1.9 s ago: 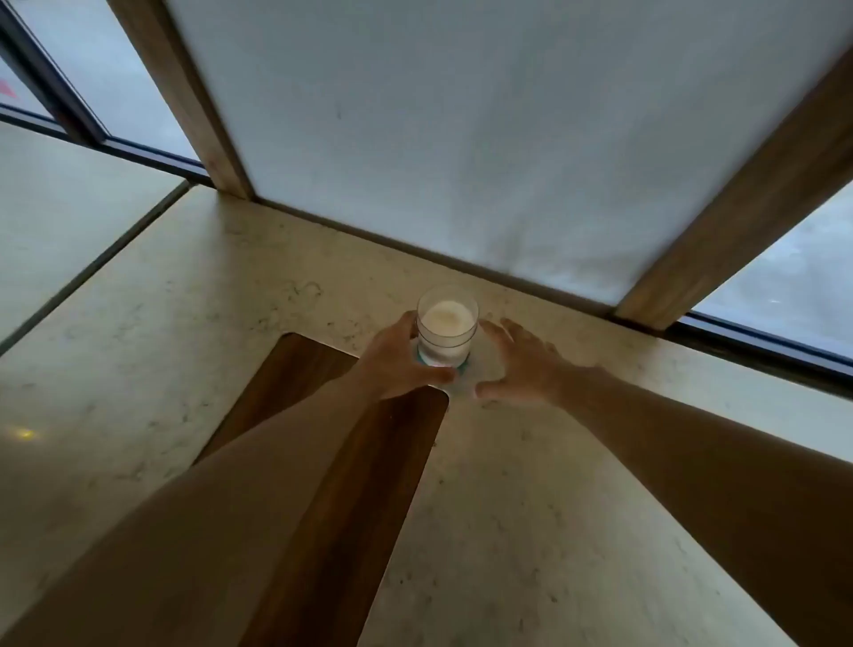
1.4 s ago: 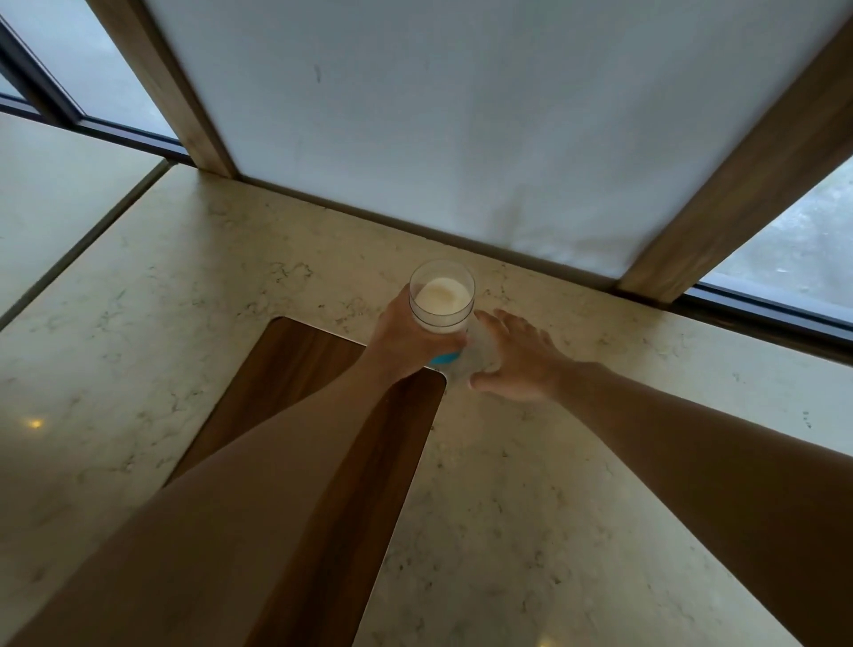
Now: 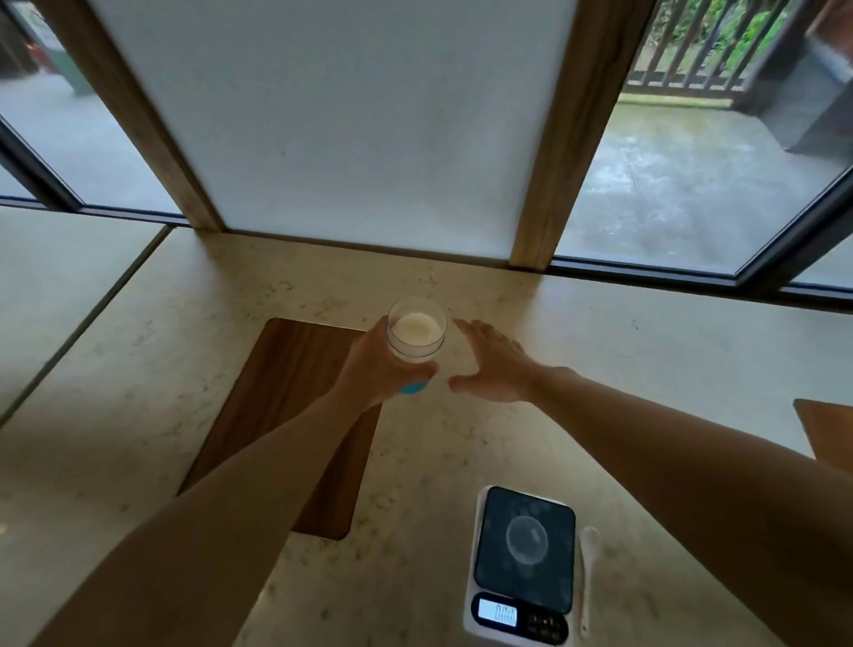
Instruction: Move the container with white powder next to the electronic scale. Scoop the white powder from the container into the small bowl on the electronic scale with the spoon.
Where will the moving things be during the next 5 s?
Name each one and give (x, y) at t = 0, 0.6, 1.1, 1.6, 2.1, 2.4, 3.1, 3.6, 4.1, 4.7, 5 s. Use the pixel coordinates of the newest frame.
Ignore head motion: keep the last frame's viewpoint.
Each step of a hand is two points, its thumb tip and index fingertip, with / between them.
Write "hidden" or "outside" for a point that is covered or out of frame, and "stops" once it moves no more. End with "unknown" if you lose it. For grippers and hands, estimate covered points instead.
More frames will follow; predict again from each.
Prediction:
clear powder container with blue base: (414, 344) (454, 438) (469, 522) (461, 556) (457, 562) (452, 565) (462, 553) (461, 548) (466, 552) (467, 558) (467, 560)
white plastic spoon: (588, 574) (588, 574) (588, 574) (588, 574) (587, 568) (585, 568) (596, 545) (516, 550) (499, 556) (495, 566) (496, 568)
left hand: (442, 369)/(418, 319) (480, 475)/(452, 411) (499, 564)/(469, 489) (490, 598)/(466, 522) (484, 607)/(458, 525) (482, 612)/(452, 527) (486, 597)/(462, 515) (481, 589)/(463, 515) (479, 595)/(468, 519) (481, 605)/(472, 528) (481, 605)/(474, 528)
right hand: (445, 384)/(458, 315) (508, 472)/(531, 395) (578, 553)/(596, 509) (587, 603)/(602, 638) (579, 606)/(592, 638) (576, 608)/(589, 634) (604, 583)/(604, 600) (570, 593)/(568, 600) (538, 580)/(542, 596) (528, 571)/(524, 590) (527, 570)/(519, 592)

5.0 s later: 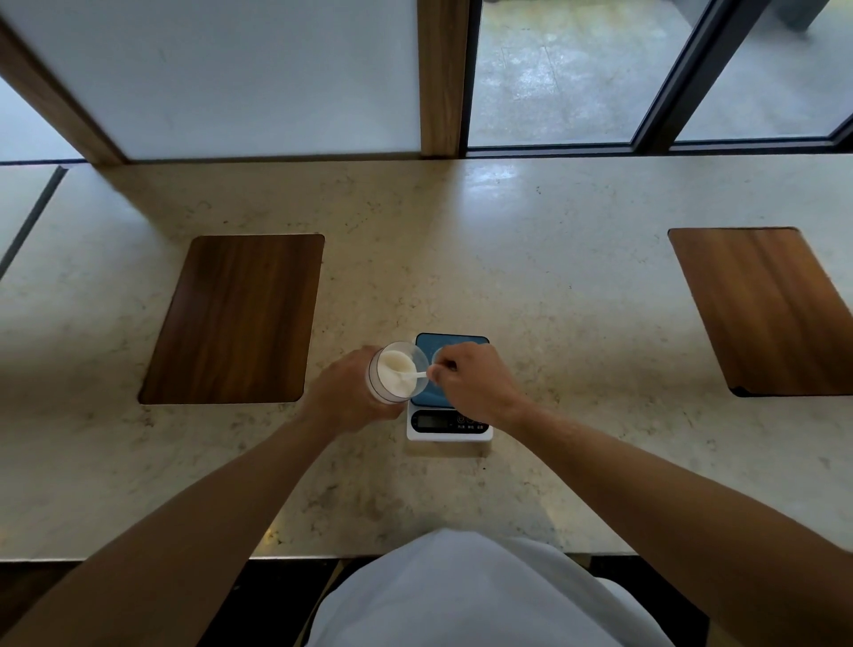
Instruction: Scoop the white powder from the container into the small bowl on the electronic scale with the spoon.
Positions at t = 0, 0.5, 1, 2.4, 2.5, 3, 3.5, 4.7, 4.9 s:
clear powder container with blue base: (395, 375) (395, 369) (393, 362) (376, 375) (377, 376) (377, 379) (376, 382) (384, 376) (387, 378)
white plastic spoon: (417, 375) (419, 368) (422, 353) (468, 361) (467, 361) (466, 362) (465, 362) (443, 343) (413, 361)
left hand: (409, 404)/(397, 351) (409, 400)/(394, 349) (411, 387)/(391, 342) (398, 404)/(371, 355) (399, 404)/(373, 354) (397, 407)/(371, 358) (398, 410)/(372, 360) (403, 406)/(381, 359) (404, 401)/(386, 359)
right hand: (436, 362)/(433, 381) (440, 357)/(438, 377) (453, 345)/(449, 360) (498, 358)/(492, 373) (497, 357)/(492, 374) (494, 354)/(490, 370) (493, 352)/(492, 365) (481, 347)/(488, 355) (454, 360)/(460, 363)

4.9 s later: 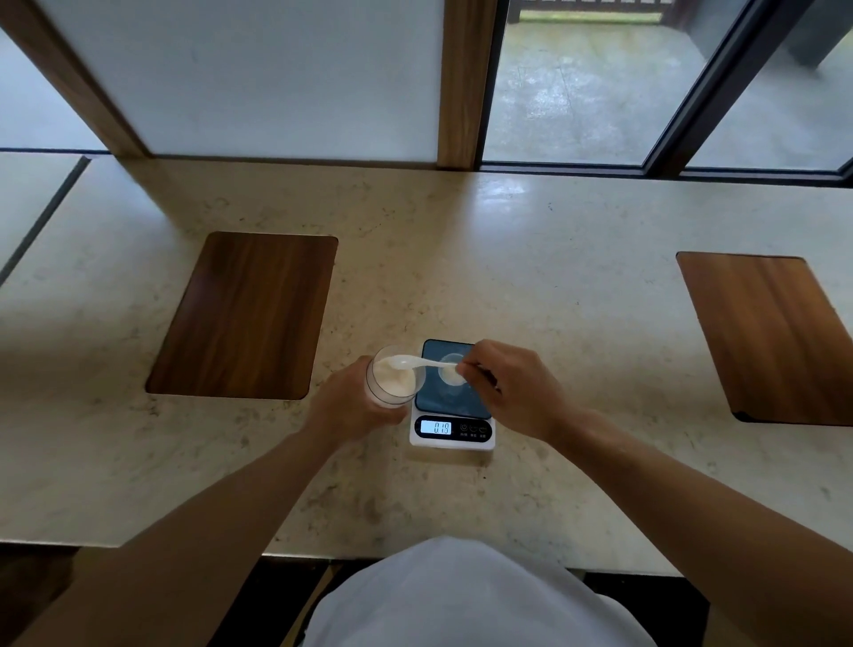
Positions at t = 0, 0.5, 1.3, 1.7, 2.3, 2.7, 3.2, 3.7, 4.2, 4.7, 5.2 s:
clear powder container with blue base: (395, 380) (396, 378) (399, 377) (393, 372) (387, 367) (376, 372) (376, 373) (379, 376) (382, 376) (381, 373) (380, 369)
white plastic spoon: (426, 363) (410, 366) (420, 376) (421, 368) (436, 351) (463, 355) (479, 369) (478, 366) (477, 363) (479, 365) (479, 351)
left hand: (410, 404)/(395, 361) (413, 404)/(394, 359) (413, 405)/(399, 356) (408, 397)/(396, 352) (407, 393)/(383, 349) (395, 399)/(367, 356) (397, 400)/(369, 354) stops
right hand: (464, 366)/(469, 369) (433, 371)/(441, 375) (444, 363)/(446, 383) (446, 358)/(443, 376) (469, 345)/(470, 363) (494, 350)/(491, 369) (508, 364)/(502, 379) (504, 359)/(502, 372) (496, 356)/(500, 367) (500, 370)/(506, 382) (504, 365)/(498, 381)

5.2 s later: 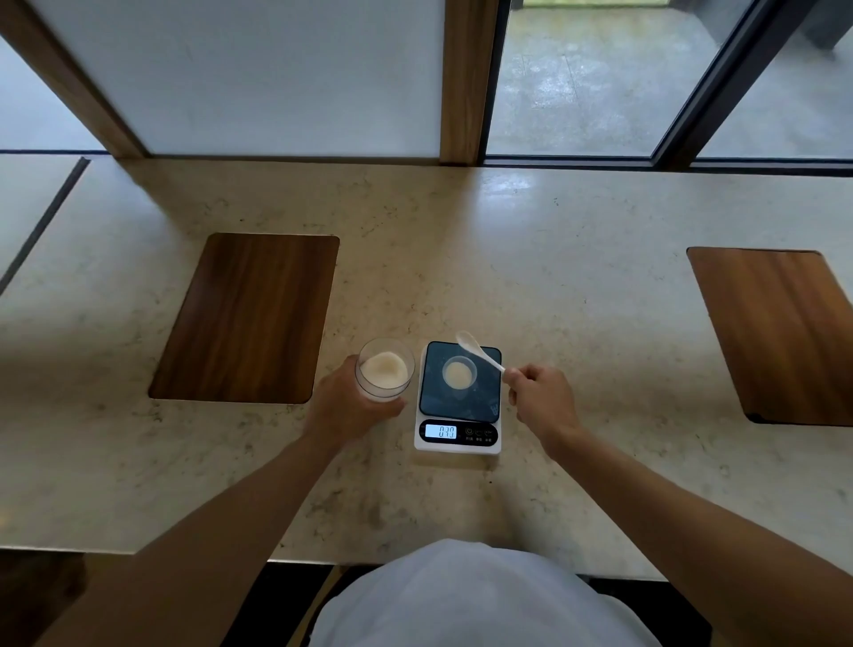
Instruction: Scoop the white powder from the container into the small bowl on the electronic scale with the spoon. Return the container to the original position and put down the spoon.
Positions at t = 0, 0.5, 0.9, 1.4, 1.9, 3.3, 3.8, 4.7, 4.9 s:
clear powder container with blue base: (382, 375) (371, 354) (361, 308) (328, 233) (317, 191) stops
white plastic spoon: (484, 355) (436, 326) (420, 289) (384, 242) (371, 216) (358, 201) (404, 234) (521, 393) (515, 400)
left hand: (409, 400)/(375, 357) (400, 375)/(363, 337) (387, 328)/(356, 296) (358, 241)/(326, 215) (341, 197)/(309, 181) (331, 199)/(287, 192) (352, 222)/(309, 218) (433, 388)/(397, 339) (439, 402)/(402, 353)
right hand: (509, 369)/(503, 386) (459, 347)/(448, 357) (435, 311)/(431, 316) (394, 260)/(393, 264) (379, 232)/(376, 232) (367, 217)/(365, 217) (415, 259)/(410, 255) (520, 426)/(520, 424) (517, 431)/(515, 432)

